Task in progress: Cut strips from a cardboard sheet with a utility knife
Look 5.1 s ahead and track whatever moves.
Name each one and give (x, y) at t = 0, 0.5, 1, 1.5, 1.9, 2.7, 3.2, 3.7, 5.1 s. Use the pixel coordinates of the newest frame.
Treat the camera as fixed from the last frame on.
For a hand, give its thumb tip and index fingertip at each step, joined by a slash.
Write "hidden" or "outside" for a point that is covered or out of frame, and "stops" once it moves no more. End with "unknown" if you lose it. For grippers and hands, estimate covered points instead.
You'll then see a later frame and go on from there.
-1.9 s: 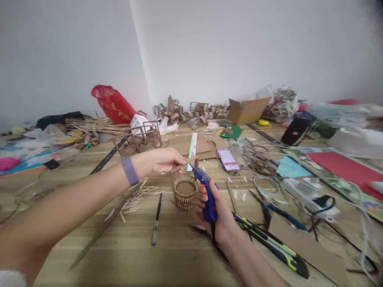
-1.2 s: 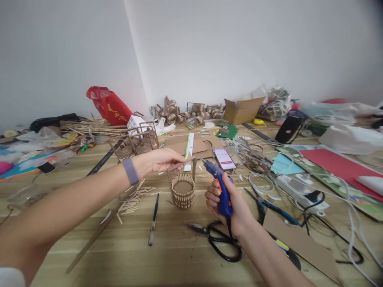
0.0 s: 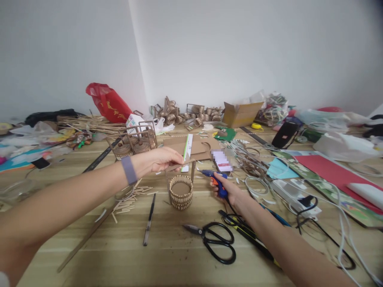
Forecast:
blue hot glue gun: (218, 181) (211, 182) (209, 184) (204, 187) stops
right hand: (212, 173)/(208, 178) (203, 177)/(200, 180) (204, 183)/(204, 188) (203, 162)/(206, 167) (181, 158)/(186, 163) (182, 161)/(192, 166) (188, 160)/(195, 165) (185, 164)/(188, 168) (190, 167)/(185, 163)

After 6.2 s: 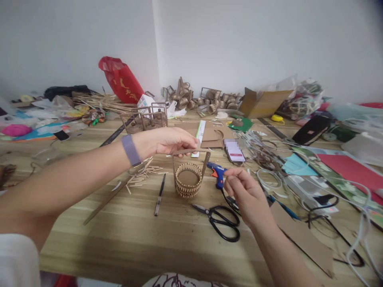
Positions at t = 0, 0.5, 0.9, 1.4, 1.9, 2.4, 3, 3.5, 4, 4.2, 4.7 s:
small open woven basket with handle: (188, 179) (185, 180) (183, 179) stops
left hand: (199, 150)/(198, 144) (193, 152)/(193, 144) (191, 156)/(193, 148) (190, 156)/(192, 147) (190, 156)/(194, 149) (190, 154)/(193, 149) (189, 154)/(191, 149) (187, 151)/(192, 148) (189, 152)/(192, 148) (188, 152)/(192, 149) (186, 152)/(193, 148)
right hand: (227, 173)/(224, 175) (208, 194)/(209, 193) (205, 200)/(204, 199) (203, 188)/(201, 193) (201, 160)/(197, 160) (193, 154)/(191, 155) (193, 155)/(190, 152) (191, 147)/(195, 155) unknown

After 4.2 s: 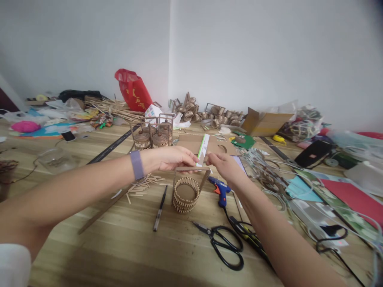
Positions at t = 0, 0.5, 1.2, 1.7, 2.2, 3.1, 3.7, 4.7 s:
left hand: (195, 166)/(199, 163) (192, 166)/(200, 163) (193, 166)/(200, 160) (193, 164)/(200, 160) (191, 165)/(200, 159) (187, 163)/(201, 160) (185, 159)/(200, 160) (194, 172)/(190, 168)
right hand: (207, 154)/(209, 166) (202, 166)/(198, 166) (198, 168)/(196, 169) (198, 167)/(194, 168) (198, 167)/(195, 168) (198, 166)/(196, 168) (197, 165)/(195, 166) (205, 171)/(198, 163)

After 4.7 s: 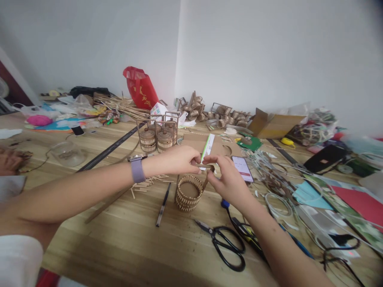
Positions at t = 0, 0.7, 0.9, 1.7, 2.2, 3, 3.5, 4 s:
small open woven basket with handle: (189, 191) (189, 192) (189, 192) (189, 186) (189, 183) (189, 183) (183, 165) hidden
left hand: (199, 171)/(195, 167) (203, 164)/(197, 169) (201, 161)/(195, 166) (196, 162)/(194, 164) (197, 160)/(195, 160) (203, 159)/(198, 163) (191, 139)/(188, 140) unknown
right hand: (210, 170)/(203, 162) (211, 170)/(205, 164) (211, 170)/(205, 163) (216, 171)/(213, 164) (222, 172)/(218, 173) (222, 177)/(219, 179) (223, 180)/(220, 181) (186, 173)/(185, 173)

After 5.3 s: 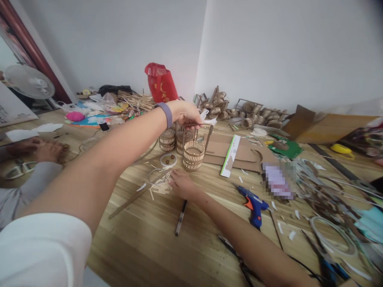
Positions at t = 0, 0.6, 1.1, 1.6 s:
white and green ruler: (230, 155) (230, 155) (231, 153) (236, 150)
left hand: (202, 127)/(202, 129) (194, 129)/(193, 131) (196, 130)/(193, 133) (215, 184)/(205, 190)
right hand: (168, 184)/(168, 175) (198, 178)/(199, 170) (219, 173)/(223, 175) (231, 166)/(236, 164)

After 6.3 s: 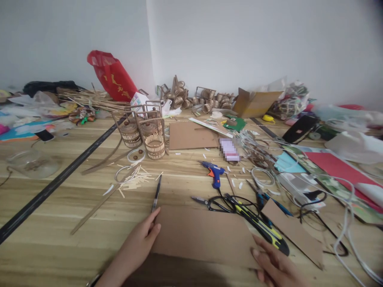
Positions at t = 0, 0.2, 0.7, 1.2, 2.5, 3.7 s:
rectangular cardboard sheet: (205, 236) (202, 218) (194, 231) (202, 228) (206, 222) (202, 211)
black scissors: (215, 204) (215, 204) (215, 204) (215, 204) (214, 180) (213, 178)
black and yellow utility knife: (260, 226) (260, 226) (260, 226) (247, 198) (259, 211) (259, 211)
left hand: (159, 223)/(158, 209) (160, 213)/(159, 200) (149, 236)/(147, 213) (177, 257)/(182, 211) (186, 250)/(189, 208) (186, 234)/(189, 199)

